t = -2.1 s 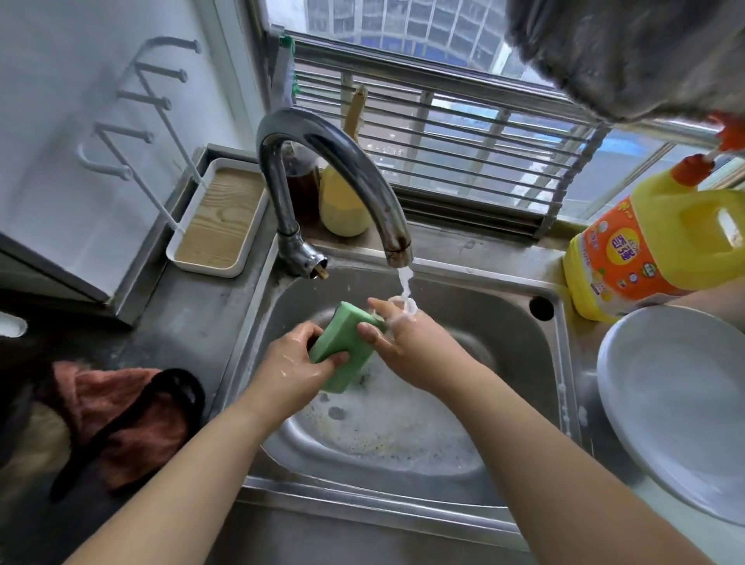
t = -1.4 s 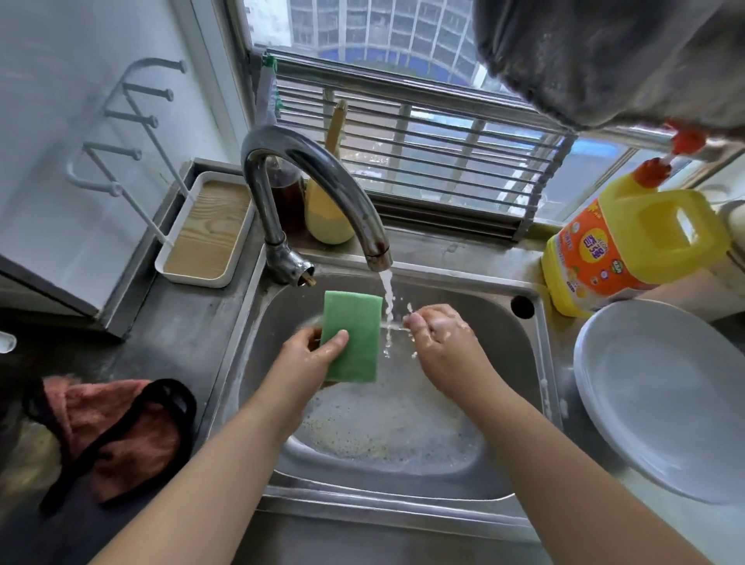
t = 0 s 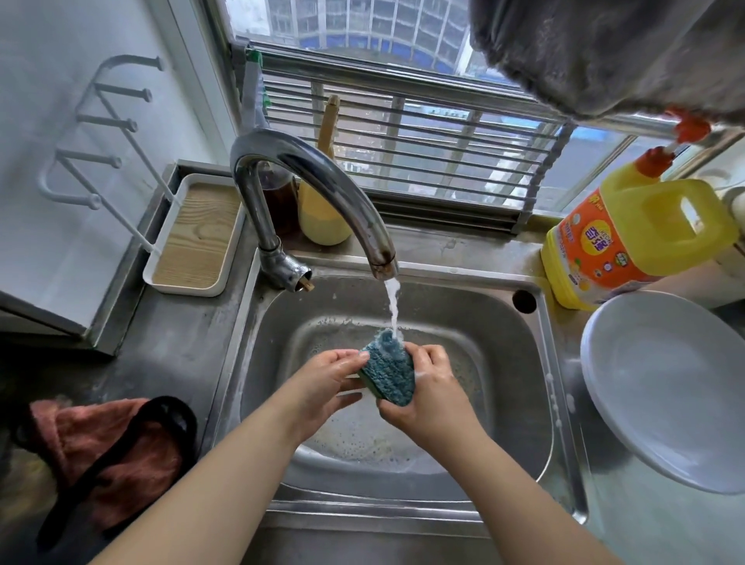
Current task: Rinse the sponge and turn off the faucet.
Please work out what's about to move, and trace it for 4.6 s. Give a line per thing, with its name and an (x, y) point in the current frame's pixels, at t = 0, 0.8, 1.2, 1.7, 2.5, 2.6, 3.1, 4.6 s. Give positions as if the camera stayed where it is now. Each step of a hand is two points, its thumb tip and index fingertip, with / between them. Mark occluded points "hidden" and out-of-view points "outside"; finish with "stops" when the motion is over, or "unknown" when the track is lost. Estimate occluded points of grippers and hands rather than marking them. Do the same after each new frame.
green sponge: (389, 367) (372, 328) (399, 335) (411, 340) (325, 347) (324, 346) (387, 331) (452, 286)
left hand: (370, 357)/(375, 361) (360, 338)/(355, 322) (380, 340)/(384, 327) (386, 341)/(394, 331) (301, 351)/(302, 340) (299, 350)/(300, 339) (373, 331)/(373, 332) (344, 347)/(352, 336)
right hand: (378, 396)/(398, 337) (376, 319)/(386, 309) (405, 319)/(416, 302) (425, 324)/(439, 299) (360, 314)/(358, 327) (362, 302)/(361, 322) (399, 307)/(405, 311) (466, 281)/(475, 275)

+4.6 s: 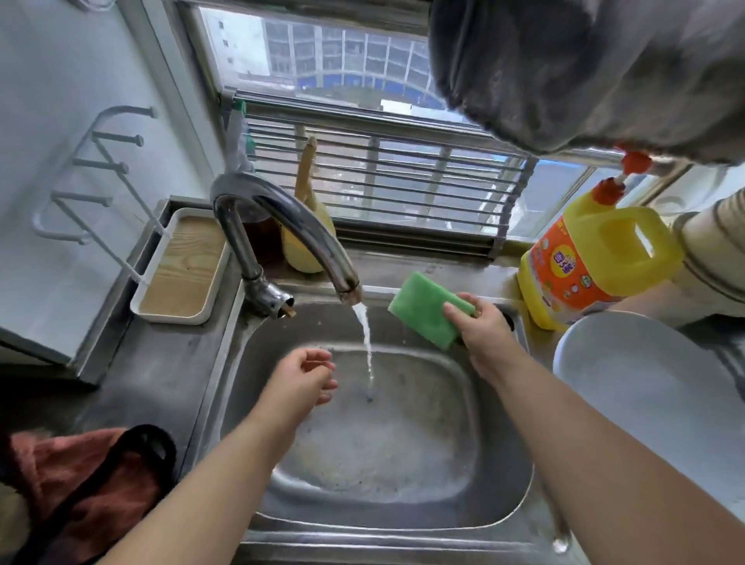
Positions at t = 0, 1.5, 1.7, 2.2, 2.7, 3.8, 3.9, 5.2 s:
green sponge: (430, 310) (376, 262) stops
yellow detergent jug with pump: (591, 257) (591, 257) (591, 257) (591, 257) (591, 257) (591, 257) (591, 257) (572, 242)
left hand: (323, 371)/(331, 360) (278, 290)/(308, 308) (278, 290)/(306, 310) (275, 291)/(306, 310) (321, 358)/(327, 361) (430, 359)/(435, 348) (450, 341)/(455, 332) (442, 318)/(445, 315)
right hand: (441, 304)/(451, 298) (402, 391)/(389, 386) (410, 399)/(397, 395) (413, 408)/(401, 403) (398, 411)/(407, 408) (559, 281)/(559, 261) (608, 242)/(626, 215) (608, 206)/(617, 197)

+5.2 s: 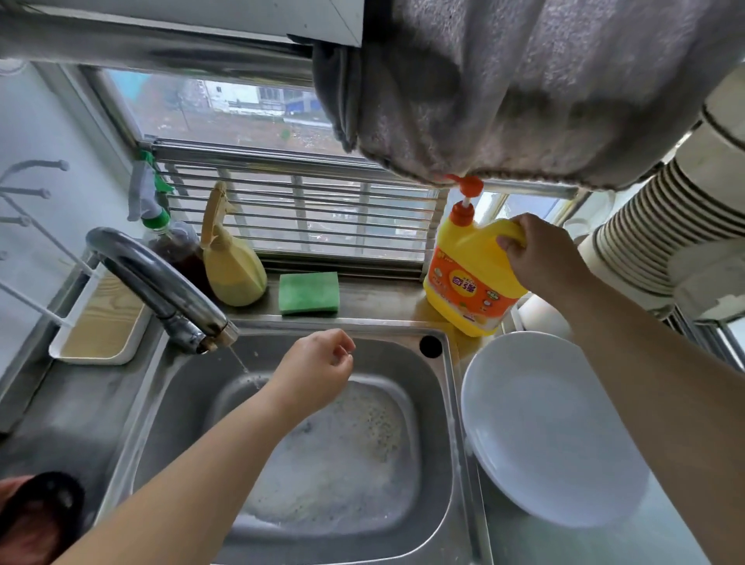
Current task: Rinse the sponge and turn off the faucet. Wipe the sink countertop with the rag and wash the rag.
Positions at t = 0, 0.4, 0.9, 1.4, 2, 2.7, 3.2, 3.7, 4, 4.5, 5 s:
yellow detergent jug with pump: (475, 268) (487, 279) (484, 279) (429, 256) (372, 261) (370, 262) (379, 261) stops
red and dark gray rag: (37, 520) (37, 520) (37, 520) (37, 520) (37, 520) (37, 520) (37, 520) (37, 520) (37, 520) (7, 520) (156, 480)
left hand: (348, 349)/(353, 345) (359, 356)/(364, 354) (334, 366)/(339, 363) (320, 363)/(323, 354) (302, 372)/(303, 361) (311, 373)/(313, 361) (311, 464)/(321, 432) (77, 502)/(87, 472) outside outside (166, 433)/(189, 453)
right hand: (498, 234)/(511, 224) (514, 243)/(530, 238) (511, 245)/(532, 241) (437, 227)/(456, 217) (368, 230)/(381, 217) (379, 230)/(394, 193) (354, 451)/(342, 422) (164, 508)/(155, 454) (17, 521)/outside (63, 434)/(32, 438) (189, 417)/(160, 435)

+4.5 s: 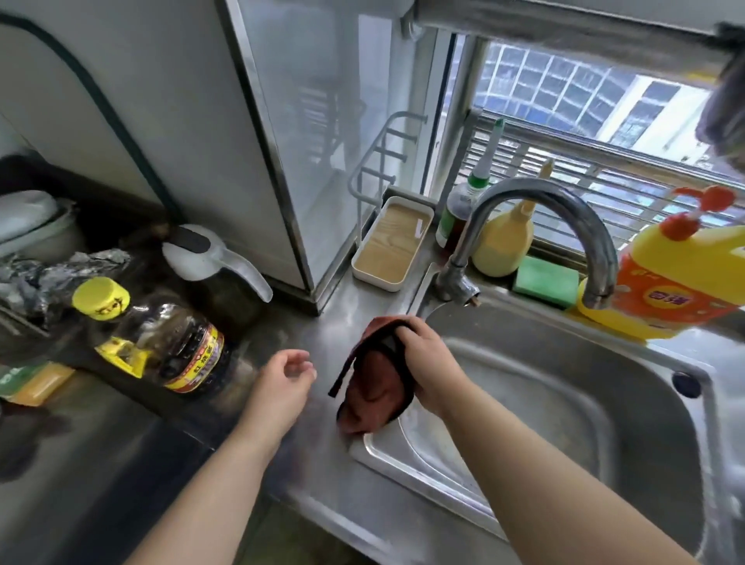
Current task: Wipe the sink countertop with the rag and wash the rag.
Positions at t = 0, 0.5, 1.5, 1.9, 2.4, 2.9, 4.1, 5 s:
red and dark gray rag: (377, 377) (489, 397) (554, 421) (564, 433) (590, 443) (594, 440) (342, 347) (421, 530)
left hand: (308, 373)/(312, 362) (480, 362)/(493, 387) (511, 360)/(540, 376) (541, 365)/(579, 389) (569, 367)/(556, 352) (560, 409)/(574, 372) (289, 390)/(298, 387) (295, 478)/(309, 487)
right hand: (395, 331)/(378, 325) (531, 358)/(507, 363) (644, 443)/(602, 431) (631, 422)/(606, 402) (661, 419)/(611, 395) (639, 437)/(695, 411) (311, 376)/(325, 338) outside/(405, 516)

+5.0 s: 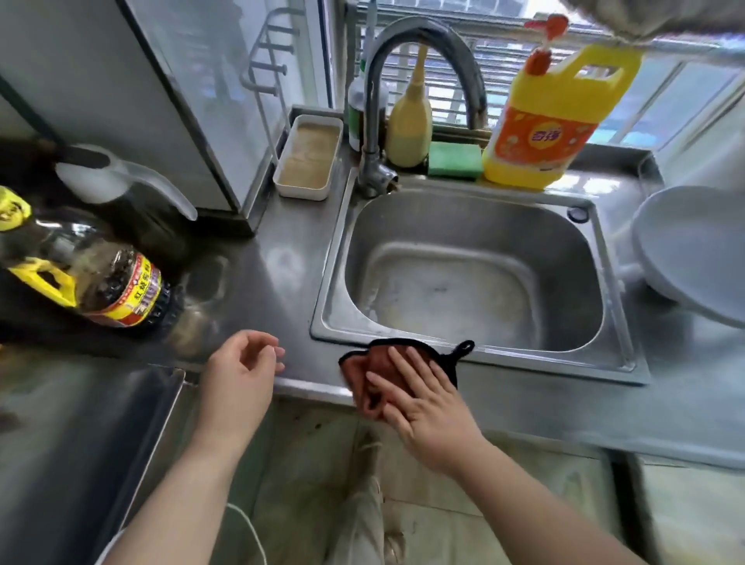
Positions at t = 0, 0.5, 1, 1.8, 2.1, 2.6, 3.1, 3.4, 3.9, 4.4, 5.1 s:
red and dark gray rag: (390, 373) (404, 372) (661, 405) outside outside outside outside outside outside outside outside
white plate: (696, 250) (696, 250) (696, 250) (696, 250) (696, 250) (716, 261) (713, 263) (734, 253) (742, 251) (726, 254) (733, 245)
left hand: (263, 350)/(276, 349) (363, 316)/(374, 314) (467, 294)/(484, 291) (620, 291)/(635, 292) (620, 300)/(633, 302) (655, 260)/(651, 259) (665, 262)/(658, 255) (672, 255)/(675, 243) (667, 258)/(666, 246) (668, 273)/(648, 240) (669, 264)/(643, 237)
right hand: (388, 402)/(375, 370) (371, 399)/(367, 375) (628, 425)/(617, 389) (707, 399)/(687, 366) outside outside/(739, 333) outside outside outside outside outside

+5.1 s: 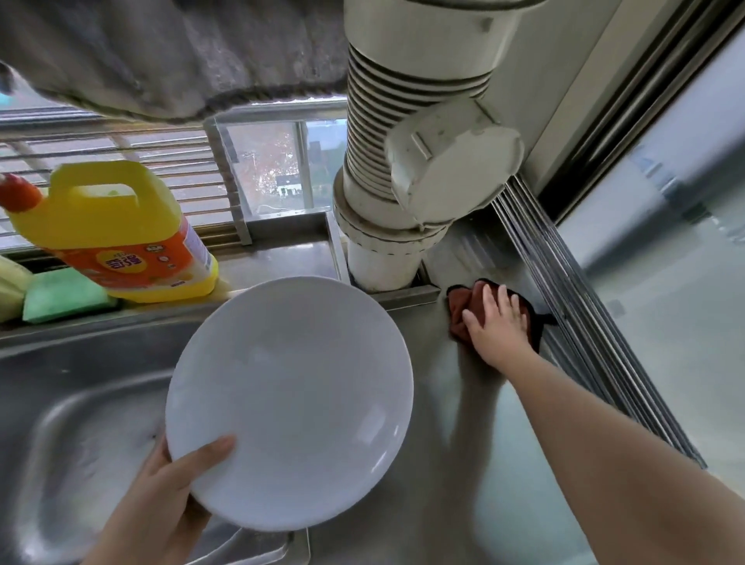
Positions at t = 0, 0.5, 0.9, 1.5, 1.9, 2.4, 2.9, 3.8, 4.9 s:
red and dark gray rag: (489, 312) (479, 352) (483, 302) (504, 402) (566, 461) outside (601, 556) (494, 489) (546, 526)
white plate: (290, 402) (301, 394) (316, 398) (312, 403) (405, 404) (535, 381) (498, 367) stops
small white bowl: hidden hidden hidden hidden hidden (349, 384) (349, 384) (349, 384) (517, 358)
left hand: (235, 443)/(231, 389) (250, 436)/(245, 392) (261, 445)/(258, 405) (262, 454)/(257, 404) (350, 454)/(343, 392) (506, 428)/(480, 381) (484, 405)/(460, 372) (322, 409)/(312, 422) (479, 370)/(475, 356)
right hand: (466, 310)/(488, 284) (480, 360)/(468, 331) (458, 309)/(461, 279) (473, 409)/(483, 369) (522, 457)/(533, 416) outside/(514, 560) outside/(602, 538) (488, 485)/(483, 463) (548, 537)/(537, 494)

